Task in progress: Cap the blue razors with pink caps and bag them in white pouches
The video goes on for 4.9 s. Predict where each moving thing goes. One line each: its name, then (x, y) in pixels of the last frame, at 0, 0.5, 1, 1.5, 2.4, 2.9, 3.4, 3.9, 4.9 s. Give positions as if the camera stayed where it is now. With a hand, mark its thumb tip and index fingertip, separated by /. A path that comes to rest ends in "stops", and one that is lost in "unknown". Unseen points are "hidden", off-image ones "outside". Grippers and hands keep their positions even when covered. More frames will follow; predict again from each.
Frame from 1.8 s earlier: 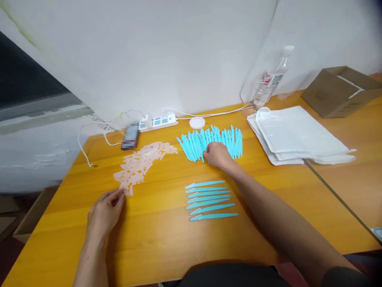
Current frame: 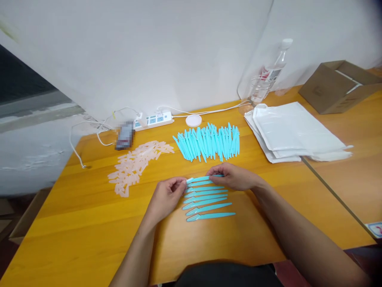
blue razor: (204, 179) (216, 227) (211, 224) (211, 224) (211, 224) (211, 224) (211, 224) (211, 224) (217, 224)
blue razor: hidden hidden hidden (205, 151) (200, 169) (200, 170) (198, 172) (199, 185) (217, 228)
pink razor cap: (190, 181) (198, 228) (191, 223) stops
pink razor cap: hidden hidden (123, 191) (127, 190) (165, 183) (174, 173) (178, 175) (185, 188) hidden
left hand: (186, 183)/(188, 184) (193, 228)/(201, 219) (128, 193)/(124, 187) (127, 193)/(127, 191) (164, 181)/(162, 178) (172, 173)/(171, 175) (175, 174)/(174, 176) (186, 196)/(190, 187) (227, 231)/(224, 198)
right hand: (209, 179)/(209, 184) (217, 167)/(220, 171) (213, 155)/(217, 157) (205, 149)/(207, 151) (201, 171)/(202, 176) (202, 172)/(203, 177) (201, 174)/(200, 175) (202, 187)/(197, 183) (212, 158)/(213, 163)

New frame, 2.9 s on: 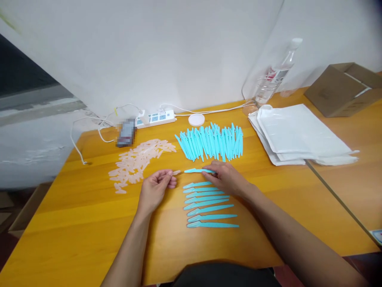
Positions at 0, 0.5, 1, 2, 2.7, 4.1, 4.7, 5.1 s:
blue razor: (213, 225) (213, 225) (213, 225) (218, 225) (214, 216) (211, 219) stops
blue razor: (202, 171) (200, 172) (202, 185) (218, 229) (214, 221) (212, 225) stops
blue razor: hidden hidden hidden (216, 153) (221, 151) (203, 174) (203, 176) (210, 201)
pink razor cap: (177, 172) (181, 175) (187, 188) hidden hidden (194, 231) stops
pink razor cap: hidden hidden hidden hidden hidden (173, 178) (183, 177) (192, 207)
left hand: (174, 173)/(173, 175) (178, 173)/(176, 175) (189, 196)/(192, 187) (229, 233)/(226, 199) (221, 217)/(218, 189) (170, 177)/(169, 173) (181, 174)/(181, 180) (195, 211)/(199, 203)
right hand: (204, 173)/(205, 177) (204, 174)/(202, 175) (204, 188)/(200, 184) (215, 159)/(215, 163) (219, 153)/(221, 158) (209, 178)/(210, 178) (210, 179)/(211, 180) (217, 192)/(219, 196)

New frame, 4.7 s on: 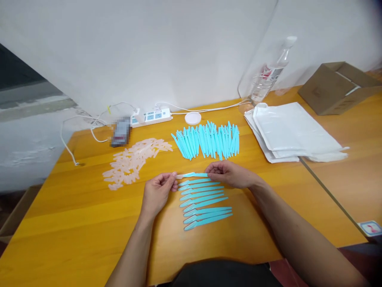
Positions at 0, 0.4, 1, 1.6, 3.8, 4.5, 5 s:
blue razor: (198, 181) (198, 181) (198, 181) (200, 178) (194, 189) (194, 189) (208, 181)
blue razor: (199, 185) (199, 185) (199, 185) (201, 181) (212, 187) stops
blue razor: (202, 190) (202, 190) (202, 190) (202, 185) (213, 190) stops
blue razor: (200, 175) (207, 200) (208, 210) stops
pink razor cap: (180, 176) (190, 206) (190, 213) stops
white pouch: hidden hidden hidden hidden outside (264, 191) (268, 181)
left hand: (178, 173)/(178, 179) (192, 211)/(197, 202) (173, 194)/(177, 187) (193, 188)/(197, 185) (180, 183)/(168, 163) (234, 185)/(232, 173) (207, 177)/(210, 180)
right hand: (207, 177)/(208, 179) (214, 191)/(216, 195) (214, 160)/(221, 167) (214, 158)/(220, 164) outside/(379, 115) (242, 211)/(240, 171) (244, 187)/(234, 163)

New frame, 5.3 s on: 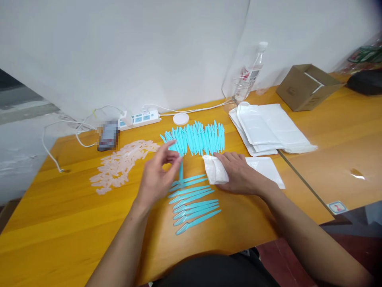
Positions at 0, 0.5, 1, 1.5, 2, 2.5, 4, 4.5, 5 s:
blue razor: (181, 171) (190, 166) hidden hidden hidden hidden hidden hidden hidden
blue razor: (189, 179) (189, 179) (191, 178) (179, 171) (210, 169) hidden hidden hidden hidden
blue razor: (190, 183) (190, 183) (190, 183) (190, 183) (192, 183) (194, 184) (209, 169) hidden hidden
left hand: (182, 160)/(182, 149) (177, 162)/(175, 158) (205, 167)/(208, 170) (178, 161)/(178, 152) (211, 171)/(215, 173) (204, 173)/(206, 174) (213, 175)/(219, 169) (204, 183)/(205, 182) (196, 188)/(202, 188)
right hand: (218, 180)/(213, 159) (212, 179)/(212, 151) (220, 180)/(213, 151) (221, 181)/(212, 155) (220, 180)/(211, 154) (220, 180)/(211, 154) (217, 180)/(209, 152) (212, 184)/(207, 152) (214, 181)/(210, 154)

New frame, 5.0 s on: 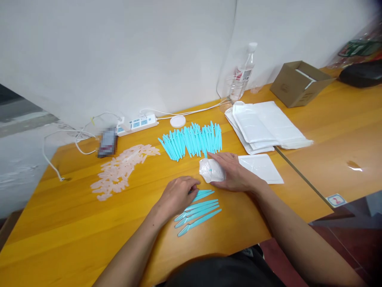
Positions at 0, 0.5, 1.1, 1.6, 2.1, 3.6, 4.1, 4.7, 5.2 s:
blue razor: (191, 192) (196, 182) (205, 171) hidden hidden hidden hidden hidden hidden
blue razor: (199, 194) (199, 194) (199, 194) (201, 193) (198, 196) (179, 171) (200, 173) hidden hidden
blue razor: (198, 198) (198, 198) (198, 198) (198, 198) (198, 198) (198, 198) (198, 198) (197, 199) (185, 171)
left hand: (195, 189)/(201, 188) (194, 181)/(198, 181) (204, 170)/(205, 172) (202, 196)/(204, 195) (199, 195)/(202, 198) (177, 166)/(178, 157) (203, 174)/(204, 176) (201, 199)/(202, 203) (177, 167)/(175, 165)

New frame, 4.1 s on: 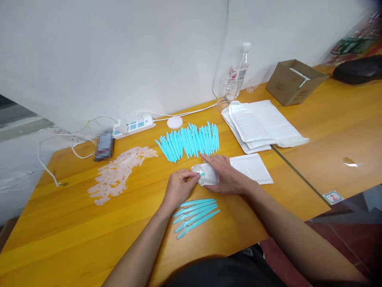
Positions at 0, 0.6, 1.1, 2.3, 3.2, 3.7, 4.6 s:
blue razor: (195, 203) (194, 200) (181, 173) hidden hidden hidden hidden
blue razor: (195, 210) (195, 210) (195, 210) (195, 210) (199, 209) (171, 192) hidden
blue razor: (196, 217) (196, 217) (196, 217) (196, 217) (196, 217) (196, 217) (203, 212)
blue razor: (195, 207) (195, 207) (195, 207) (177, 192) hidden hidden hidden
pink razor cap: (178, 219) (178, 219) (178, 219) (178, 219) (177, 214) (176, 210) hidden
left hand: (201, 175)/(202, 177) (199, 200)/(201, 204) (174, 169)/(172, 166) (179, 186)/(179, 177) (199, 199)/(199, 200) (171, 188)/(164, 172) (204, 212)/(207, 213)
right hand: (206, 185)/(200, 155) (207, 187)/(199, 158) (206, 185)/(199, 154) (206, 189)/(199, 158) (202, 194)/(194, 160) stops

